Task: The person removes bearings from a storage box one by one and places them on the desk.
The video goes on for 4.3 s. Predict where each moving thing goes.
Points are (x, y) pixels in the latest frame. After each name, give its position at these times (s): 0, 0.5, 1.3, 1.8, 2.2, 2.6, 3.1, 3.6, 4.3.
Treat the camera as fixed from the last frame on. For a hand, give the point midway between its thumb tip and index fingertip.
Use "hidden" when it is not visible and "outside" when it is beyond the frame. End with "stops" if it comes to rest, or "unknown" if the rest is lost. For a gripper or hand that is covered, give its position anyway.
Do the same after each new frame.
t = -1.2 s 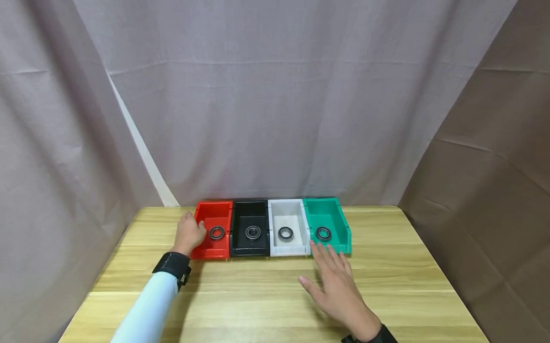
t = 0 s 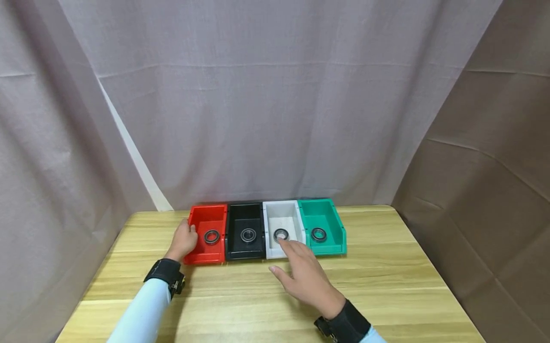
right hand: (284, 251) (235, 246) (219, 243) (222, 238) (218, 239) (219, 241) (219, 241) (219, 244) (215, 239)

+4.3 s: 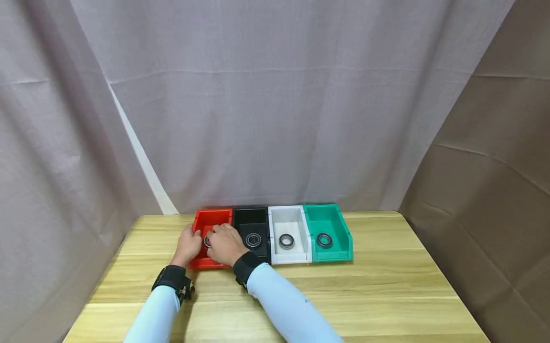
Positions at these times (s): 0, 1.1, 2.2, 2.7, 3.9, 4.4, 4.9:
black and silver ring bearing: (211, 241) (214, 276) (209, 297) stops
right hand: (220, 243) (223, 275) (219, 298) (217, 304) (216, 303) (213, 299) (242, 264)

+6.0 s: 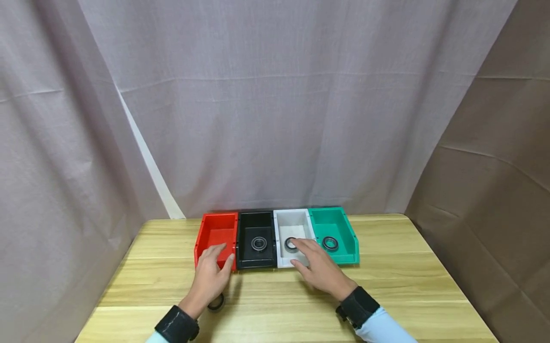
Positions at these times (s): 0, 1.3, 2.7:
left hand: (240, 248) (250, 228) (250, 227)
right hand: (299, 249) (300, 251) (269, 246)

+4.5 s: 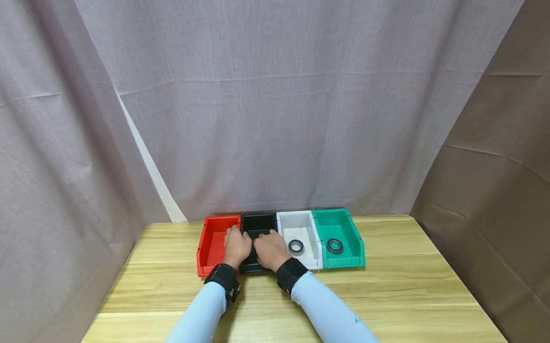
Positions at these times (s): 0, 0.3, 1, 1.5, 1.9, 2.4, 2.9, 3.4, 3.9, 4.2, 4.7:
black and silver ring bearing: hidden hidden hidden (259, 249) (262, 261) (264, 268) (264, 276) (261, 296) stops
right hand: (269, 252) (269, 252) (267, 249) (266, 245) (269, 256) (272, 264) (271, 274) (269, 297) (265, 299) stops

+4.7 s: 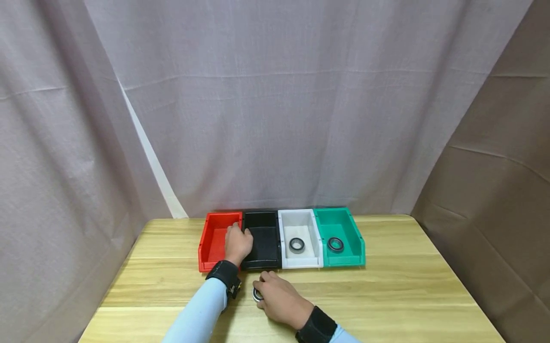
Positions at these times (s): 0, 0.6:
right hand: (265, 294) (289, 258)

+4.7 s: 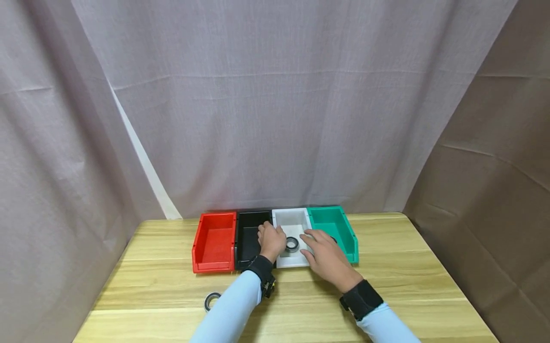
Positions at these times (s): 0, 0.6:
right hand: (309, 242) (298, 242)

